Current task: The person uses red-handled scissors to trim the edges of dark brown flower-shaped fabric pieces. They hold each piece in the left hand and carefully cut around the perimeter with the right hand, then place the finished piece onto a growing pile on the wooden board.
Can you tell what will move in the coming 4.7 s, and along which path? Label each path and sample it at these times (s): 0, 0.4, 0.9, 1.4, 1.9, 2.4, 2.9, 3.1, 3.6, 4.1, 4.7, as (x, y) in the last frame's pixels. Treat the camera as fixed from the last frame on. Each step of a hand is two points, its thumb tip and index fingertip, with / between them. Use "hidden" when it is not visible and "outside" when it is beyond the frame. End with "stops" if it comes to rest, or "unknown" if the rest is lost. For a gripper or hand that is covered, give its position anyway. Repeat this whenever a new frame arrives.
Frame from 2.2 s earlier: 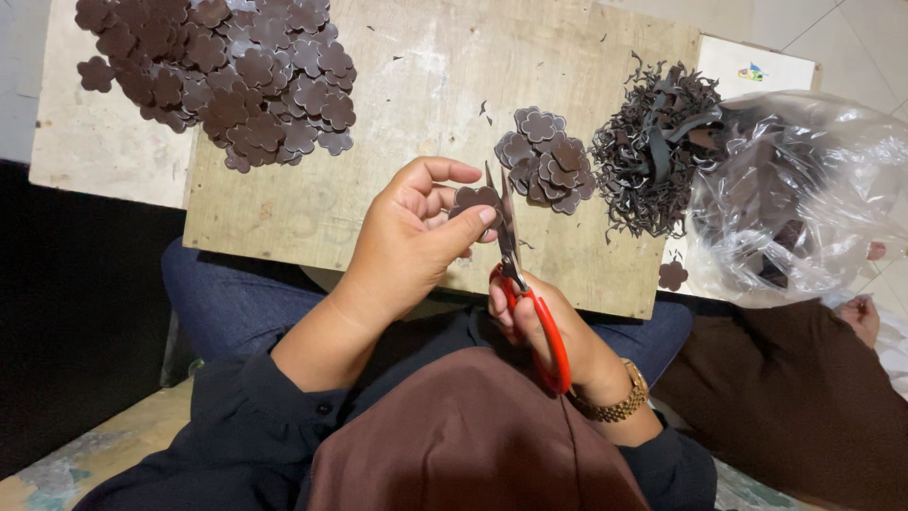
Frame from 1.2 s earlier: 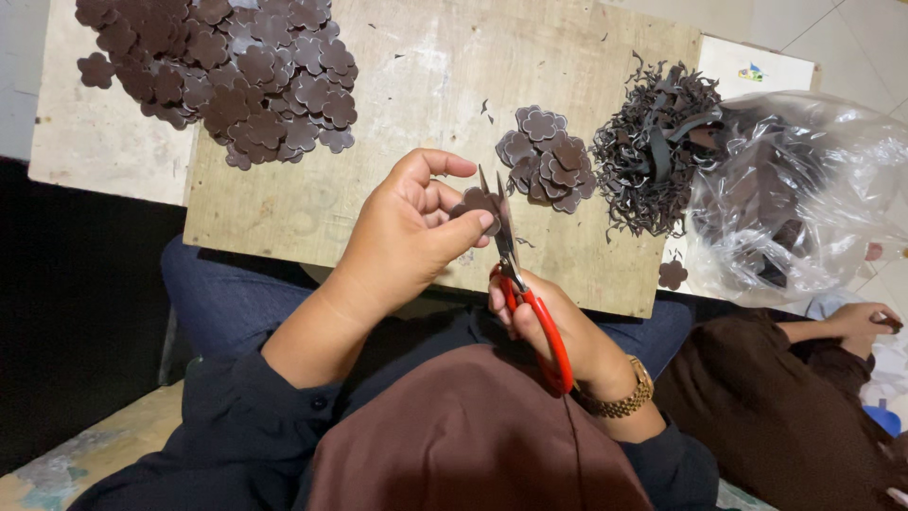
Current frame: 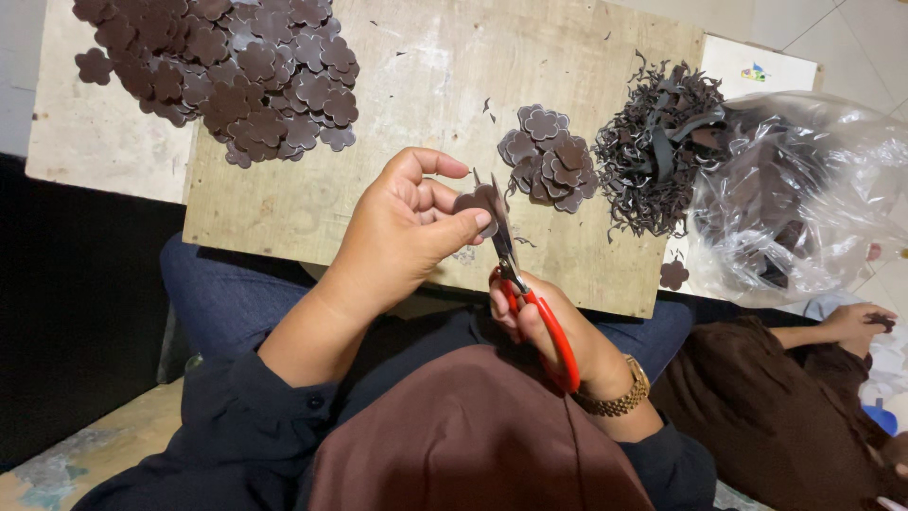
red-handled scissors: (512, 274) (512, 272) (518, 275) (524, 259) (535, 256) (537, 259) (528, 259) (526, 259) (523, 259) (525, 262) (529, 245)
dark brown flower-shaped fabric piece: (477, 212) (478, 210) (488, 214) (502, 209) (518, 215) (524, 223) (516, 218) (510, 218) (512, 218) (504, 215) (425, 169)
left hand: (478, 218)/(462, 174) (479, 215)/(463, 179) (491, 222)/(478, 199) (505, 215)/(493, 203) (514, 223)/(512, 225) (524, 225)/(513, 237) (514, 218)/(502, 230) (516, 219)/(507, 222) (510, 214)/(502, 215) (500, 209)/(497, 206) (419, 166)/(424, 158)
right hand: (530, 309)/(499, 314) (523, 299)/(501, 313) (533, 307)/(504, 314) (540, 306)/(507, 301) (557, 302)/(508, 298) (545, 300)/(493, 289) (541, 303)/(496, 300) (539, 297)/(501, 303) (533, 283)/(504, 300) (532, 283)/(512, 306) (510, 279)/(518, 268)

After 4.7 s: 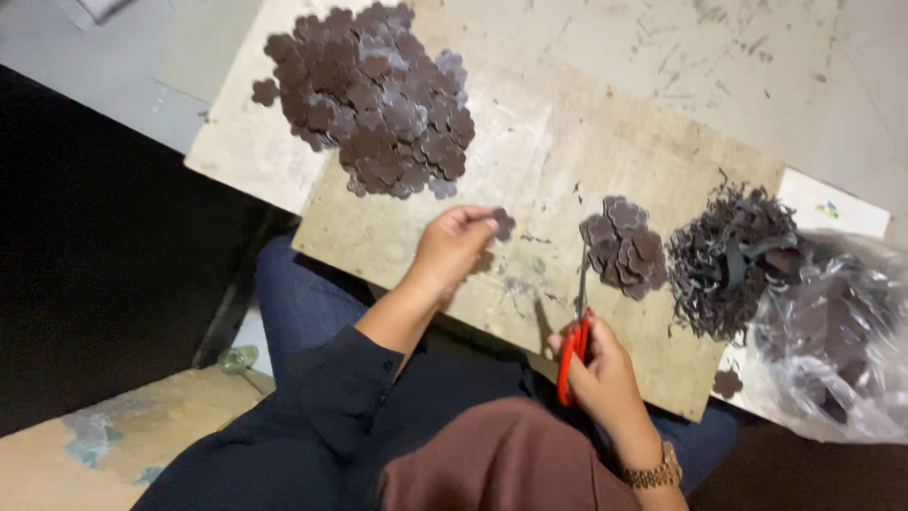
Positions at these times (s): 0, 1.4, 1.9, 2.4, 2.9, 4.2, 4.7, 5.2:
red-handled scissors: (580, 315) (659, 319) (649, 292) (646, 296) (644, 312) (628, 297) (601, 293) (606, 309)
dark brown flower-shaped fabric piece: hidden hidden hidden (585, 218) (554, 227) (558, 195) (584, 211) (602, 225)
left hand: (495, 221)/(500, 214) (585, 253)/(586, 231) (599, 232)/(605, 214) (580, 203)/(581, 200) (530, 208)/(547, 203) (556, 192)/(558, 181) (577, 220)/(571, 197) (594, 235)/(581, 222)
right hand: (556, 343)/(565, 334) (625, 312)/(630, 315) (616, 282)/(631, 278) (612, 289)/(627, 285) (611, 312)/(628, 307) (595, 298)/(619, 285) (589, 343)/(562, 293) (626, 389)/(553, 313)

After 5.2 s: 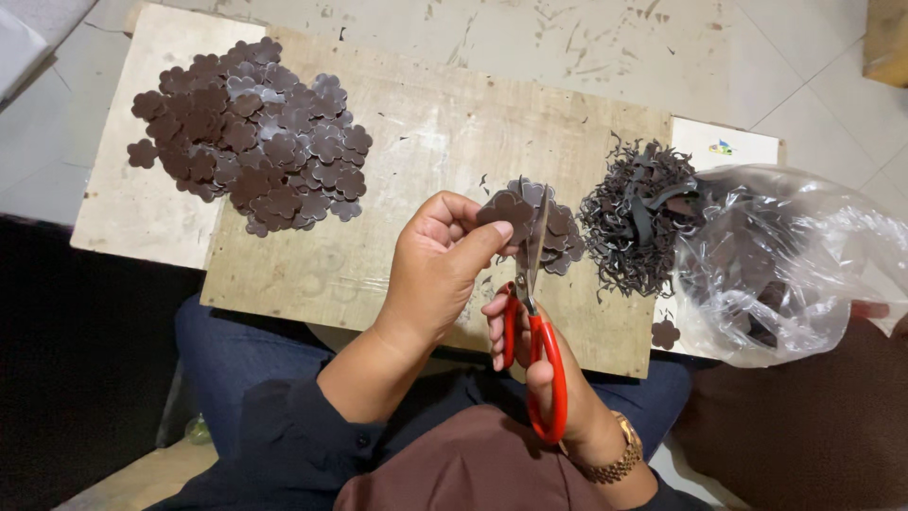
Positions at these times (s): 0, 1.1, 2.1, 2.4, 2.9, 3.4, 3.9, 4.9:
dark brown flower-shaped fabric piece: (505, 217) (520, 230) (505, 235) (504, 236) (508, 241) (507, 240) (510, 254) (530, 266)
left hand: (500, 229)/(487, 219) (515, 239)/(499, 242) (500, 238)/(485, 233) (499, 240)/(482, 234) (504, 248)/(489, 242) (506, 248)/(495, 240) (514, 261)/(515, 251) (523, 266)/(516, 270)
right hand: (548, 371)/(487, 310) (542, 333)/(498, 333) (531, 341)/(506, 348) (528, 346)/(510, 353) (541, 339)/(511, 348) (545, 346)/(504, 341) (556, 354)/(506, 347) (561, 363)/(501, 342)

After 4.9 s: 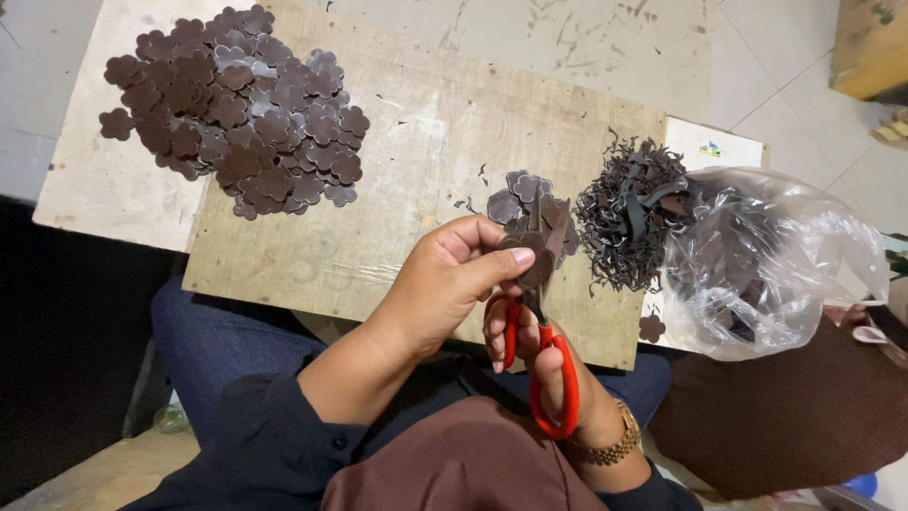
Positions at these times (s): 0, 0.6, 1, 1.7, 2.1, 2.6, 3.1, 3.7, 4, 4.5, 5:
red-handled scissors: (532, 302) (532, 299) (528, 297) (520, 300) (516, 302) (511, 302) (508, 305) stops
dark brown flower-shaped fabric piece: (526, 257) (525, 254) (516, 252) (497, 243) (487, 242) (474, 233) (480, 240) (480, 243) stops
left hand: (519, 257)/(512, 261) (523, 251)/(515, 254) (515, 250)/(508, 251) (495, 234)/(495, 236) (492, 231)/(492, 233) (488, 230)/(488, 221) (492, 249)/(483, 223) (496, 256)/(483, 225) (493, 257)/(482, 224) (496, 258)/(478, 226) (491, 263)/(476, 226)
right hand: (558, 355)/(493, 333) (540, 332)/(502, 334) (539, 328)/(504, 337) (527, 335)/(504, 347) (521, 336)/(504, 350) (508, 328)/(497, 346) (529, 349)/(479, 333) (526, 341)/(498, 348) (528, 340)/(498, 350) (539, 359)/(498, 349) (534, 360)/(493, 346)

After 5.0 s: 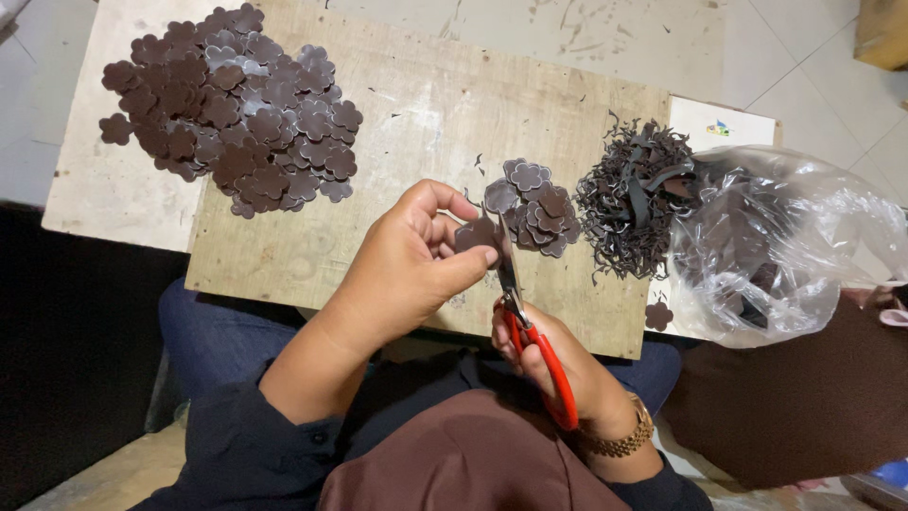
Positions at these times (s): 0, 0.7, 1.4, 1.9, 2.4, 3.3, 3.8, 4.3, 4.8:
dark brown flower-shaped fabric piece: (478, 241) (479, 239) (480, 232) (483, 230) (486, 235) (481, 243) (487, 256) (505, 256) (519, 254)
left hand: (490, 255)/(474, 218) (481, 250)/(462, 214) (488, 246)/(466, 210) (492, 241)/(469, 206) (494, 245)/(482, 220) (490, 255)/(473, 233) (492, 262)/(488, 252) (505, 261)/(497, 261) (521, 256)/(505, 263)
right hand: (535, 352)/(496, 338) (534, 345)/(495, 347) (529, 362)/(492, 330) (537, 354)/(500, 334) (545, 365)/(494, 340) (542, 366)/(490, 335) (548, 369)/(477, 330) (557, 359)/(492, 336) (546, 352)/(491, 325)

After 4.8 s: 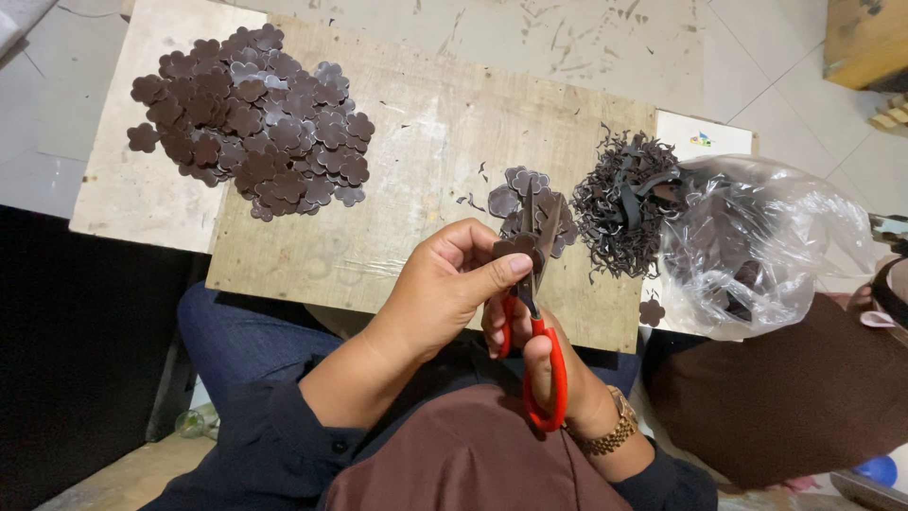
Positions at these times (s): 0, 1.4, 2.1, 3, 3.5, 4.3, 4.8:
red-handled scissors: (526, 295) (514, 297) (513, 300) stops
dark brown flower-shaped fabric piece: (518, 257) (477, 246) (473, 249) (478, 242) stops
left hand: (520, 259)/(505, 265) (488, 246)/(490, 246) (492, 247)/(490, 251) (488, 248)/(483, 252) (482, 244)/(482, 237) (478, 242)/(469, 220) (480, 246)/(463, 217)
right hand: (544, 346)/(492, 325) (523, 332)/(506, 342) (532, 345)/(490, 328) (528, 335)/(493, 333) (520, 332)/(501, 342) stops

